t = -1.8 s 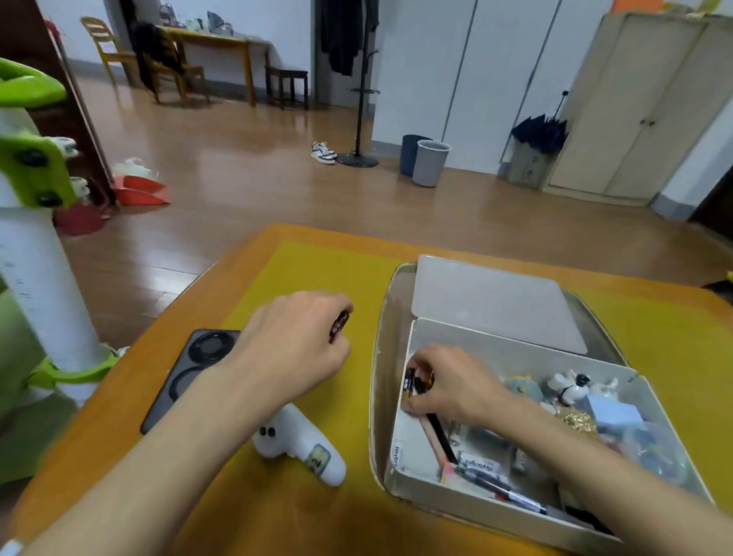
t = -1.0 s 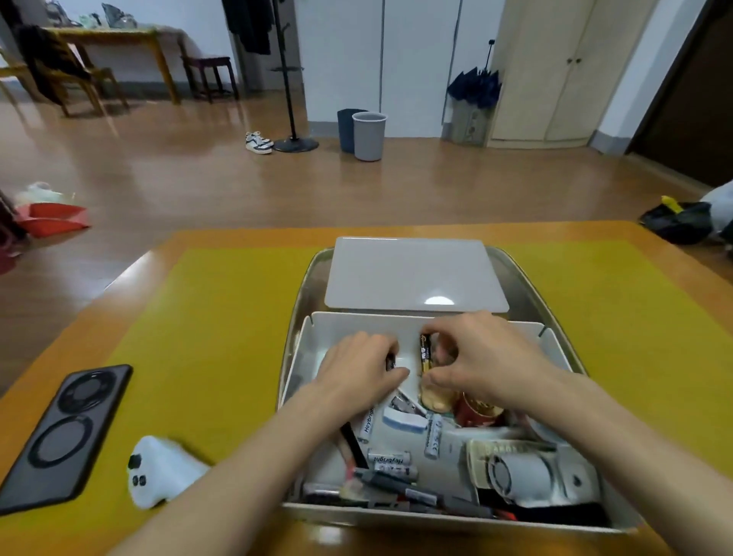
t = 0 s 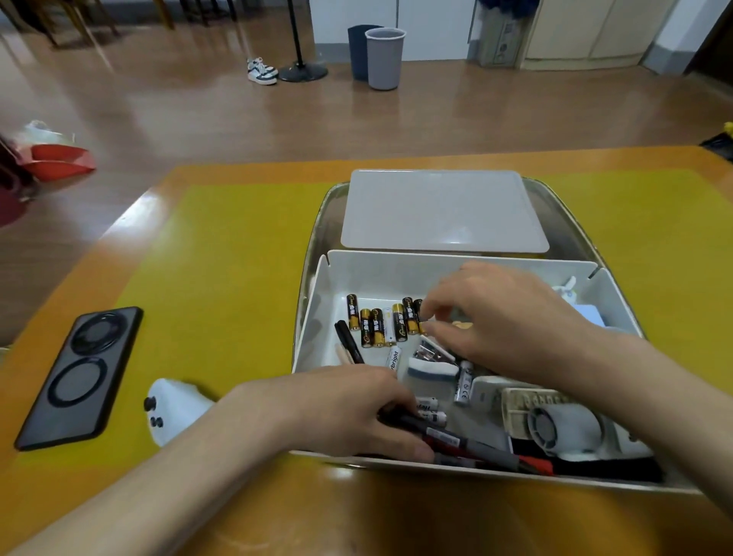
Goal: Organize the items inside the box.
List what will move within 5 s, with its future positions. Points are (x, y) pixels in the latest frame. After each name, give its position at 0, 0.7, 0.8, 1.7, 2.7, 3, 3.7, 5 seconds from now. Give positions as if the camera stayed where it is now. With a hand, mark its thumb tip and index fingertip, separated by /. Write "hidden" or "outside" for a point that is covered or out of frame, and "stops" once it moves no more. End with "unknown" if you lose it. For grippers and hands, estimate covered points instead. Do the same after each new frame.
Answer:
black and gold battery: hidden hidden hidden (404, 398) (434, 289) (436, 291) (404, 309) hidden
bunch of pens: (441, 438) (416, 443) stops
red pen: (521, 462) (416, 431) (409, 429) (425, 426) stops
left hand: (439, 452)/(411, 430) (336, 419)/(404, 418) (323, 399)/(389, 405) (376, 392)/(368, 390) (399, 331)/(387, 306) (409, 346)/(391, 306) (353, 322)/(353, 309) (392, 292)/(373, 290)
right hand: (425, 319)/(426, 321) (424, 420)/(414, 411) (422, 415)/(416, 408) (397, 402)/(414, 385) (434, 295)/(425, 280) (434, 301)/(427, 283) (407, 289)/(401, 284) (446, 296)/(439, 279)

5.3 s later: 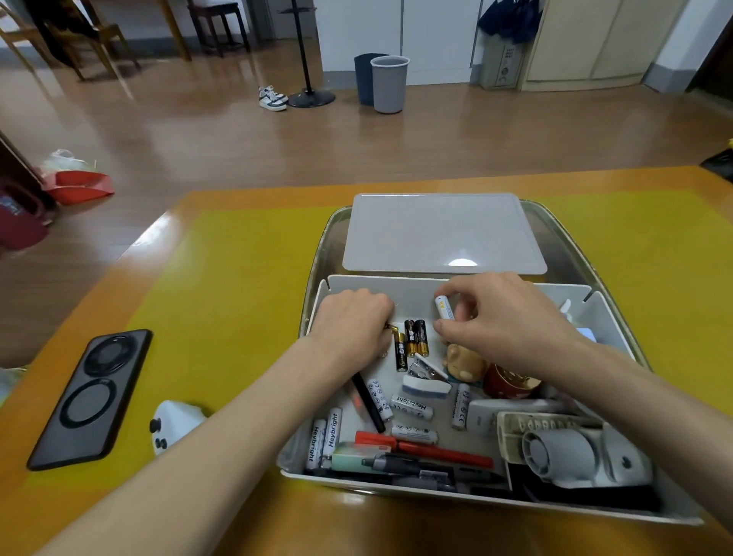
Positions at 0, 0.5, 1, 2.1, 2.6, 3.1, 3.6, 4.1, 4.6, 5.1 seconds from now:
white battery: (444, 308) (453, 311) (435, 323) hidden hidden hidden (435, 338) stops
bunch of pens: (415, 468) (415, 468) (415, 468) (415, 468) (415, 468) (415, 468) (428, 404) (422, 427) (501, 312) (505, 313)
red pen: (423, 449) (423, 449) (423, 449) (423, 449) (423, 449) (423, 449) (423, 449) (423, 449) (423, 430) (445, 446)
black and gold battery: hidden hidden hidden hidden hidden hidden hidden hidden (412, 446) (435, 459)
left hand: (386, 318)/(381, 317) (394, 321)/(370, 328) (388, 355)/(380, 337) (361, 327)/(368, 319) (318, 306)/(317, 308) (274, 293)/(267, 302) (363, 381)/(371, 368) (375, 335)/(382, 338) (394, 448)/(375, 426) (438, 463)/(429, 440)
right hand: (440, 318)/(433, 298) (448, 320)/(442, 301) (429, 328)/(436, 317) (400, 379)/(403, 348) (417, 388)/(395, 358) (343, 382)/(371, 363) (407, 419)/(429, 425) (424, 451)/(442, 425) (483, 336)/(500, 336) (489, 325)/(514, 339)

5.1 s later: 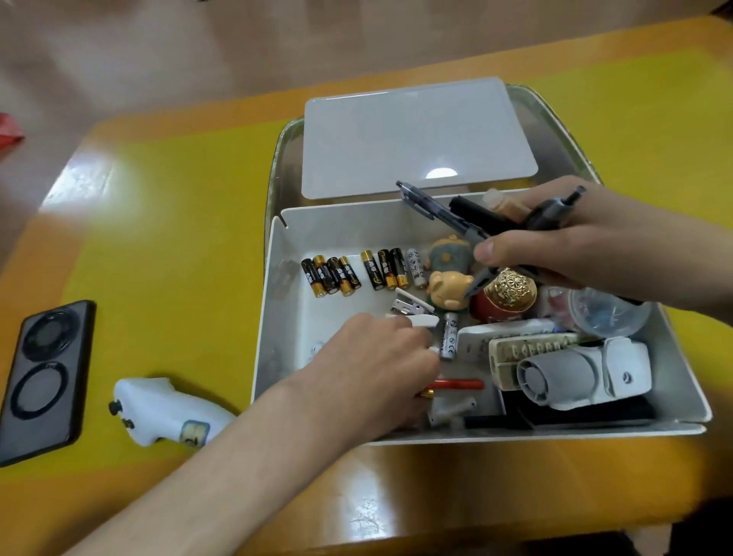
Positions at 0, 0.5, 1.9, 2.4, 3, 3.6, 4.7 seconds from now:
bunch of pens: (495, 229) (490, 233) (466, 247) (492, 225) (517, 214) (503, 230) (398, 284)
dark pen with clear cap: (493, 422) (493, 422) (493, 422) (493, 422) (502, 420) (373, 400) (343, 287)
black and gold battery: (425, 393) (363, 247) (358, 274) stops
left hand: (428, 399)/(418, 376) (368, 248)/(371, 238) (403, 406)/(390, 394) (454, 405)/(445, 389) (498, 413)/(472, 408) (352, 386)/(333, 388) (323, 236)/(328, 260)
right hand: (479, 251)/(508, 263) (474, 256)/(502, 270) (445, 283)/(466, 309) (471, 243)/(501, 282) (494, 230)/(521, 275) (479, 246)/(493, 298) (374, 308)/(407, 324)

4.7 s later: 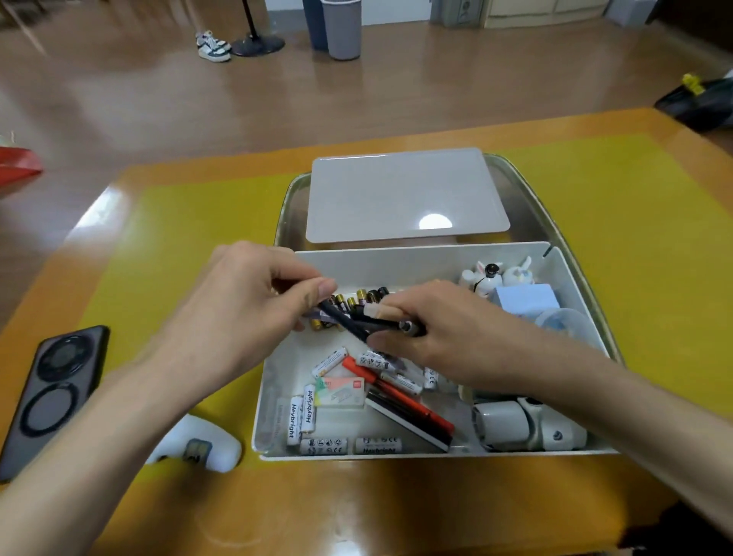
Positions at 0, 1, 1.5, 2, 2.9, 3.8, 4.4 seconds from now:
bunch of pens: (389, 321) (499, 260) (427, 307) (441, 295) (402, 317) (435, 303) (444, 289)
red pen: (397, 394) (397, 394) (397, 394) (397, 394) (397, 394) (403, 397) (389, 357)
dark pen with clear cap: (344, 320) (472, 266) (422, 324) (434, 309) (403, 329) (434, 324) (437, 307)
white battery: (378, 444) (378, 444) (375, 445) (348, 368) (342, 341) hidden hidden
black and white BENTE box: (409, 417) (442, 420) (434, 425) stops
left hand: (329, 278)/(332, 298) (433, 430)/(439, 399) (363, 431)/(365, 420) (345, 372)/(334, 357) (346, 399)/(332, 388) (394, 397)/(398, 388) (366, 352)/(365, 341)
right hand: (368, 339)/(395, 353) (467, 250)/(466, 287) (413, 322)/(448, 341) (425, 302)/(458, 321) (403, 328)/(434, 343) (422, 308)/(455, 330) (432, 296)/(467, 316)

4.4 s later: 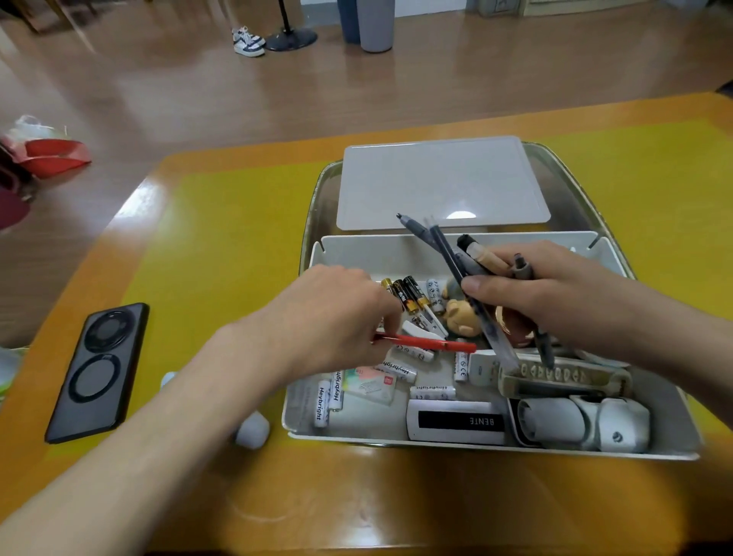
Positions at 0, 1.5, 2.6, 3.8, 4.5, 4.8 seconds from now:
bunch of pens: (481, 275) (402, 404) (460, 405) hidden (376, 408) (376, 408)
red pen: (421, 342) (364, 431) hidden hidden hidden hidden
dark pen with clear cap: (473, 293) (379, 416) (501, 392) hidden hidden hidden
white handheld mini fan: (583, 423) hidden (587, 423) (710, 237) (666, 292) (577, 362)
clear round plastic container: (611, 333) (611, 333) (611, 333) (612, 371) (411, 327) (430, 380)
left hand: (396, 337)/(394, 327) (347, 323)/(350, 325) (477, 404)/(487, 384) (588, 390)/(656, 344) (444, 360)/(414, 311) (471, 416)/(447, 342)
right hand: (468, 282)/(505, 303) (398, 431)/(408, 409) (618, 431)/(603, 393) outside/(731, 221) (589, 331)/(600, 296) (584, 381)/(564, 351)

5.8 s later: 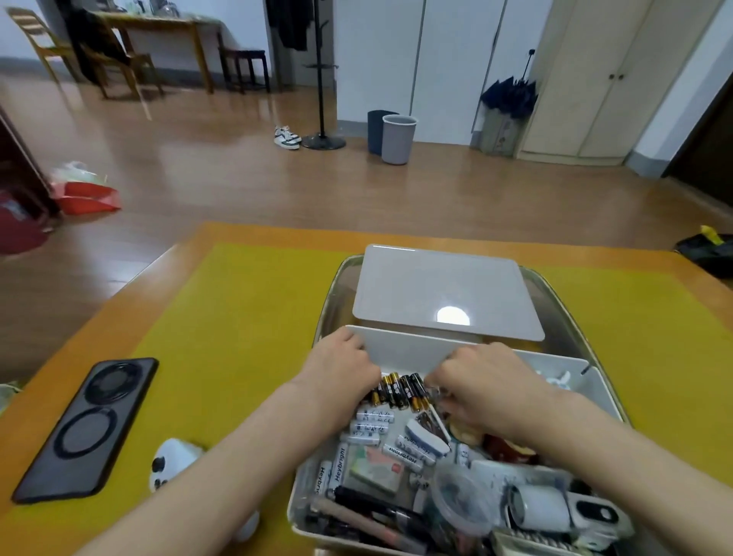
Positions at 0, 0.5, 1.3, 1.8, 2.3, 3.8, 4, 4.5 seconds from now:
small white and blue stapler: (427, 433) (427, 433) (478, 428) (471, 452) stops
white battery: (373, 415) (373, 415) (373, 415) (381, 394) (349, 357) (441, 376) (453, 378) (438, 400)
white battery: hidden hidden hidden (376, 432) (370, 428) (485, 359) (496, 357) (485, 373)
left hand: (354, 385)/(365, 374) (354, 374)/(366, 369) (379, 412)/(373, 399) (383, 391)/(383, 381) (358, 358)/(362, 347) (436, 382)/(435, 371) (450, 380)/(443, 375) (446, 419)/(437, 392)
right hand: (440, 391)/(446, 391) (433, 390)/(423, 382) (465, 439)/(469, 412) (424, 400)/(441, 405) (377, 422)/(380, 416) (489, 371)/(475, 357) (499, 369)/(485, 356) (485, 383)/(473, 369)

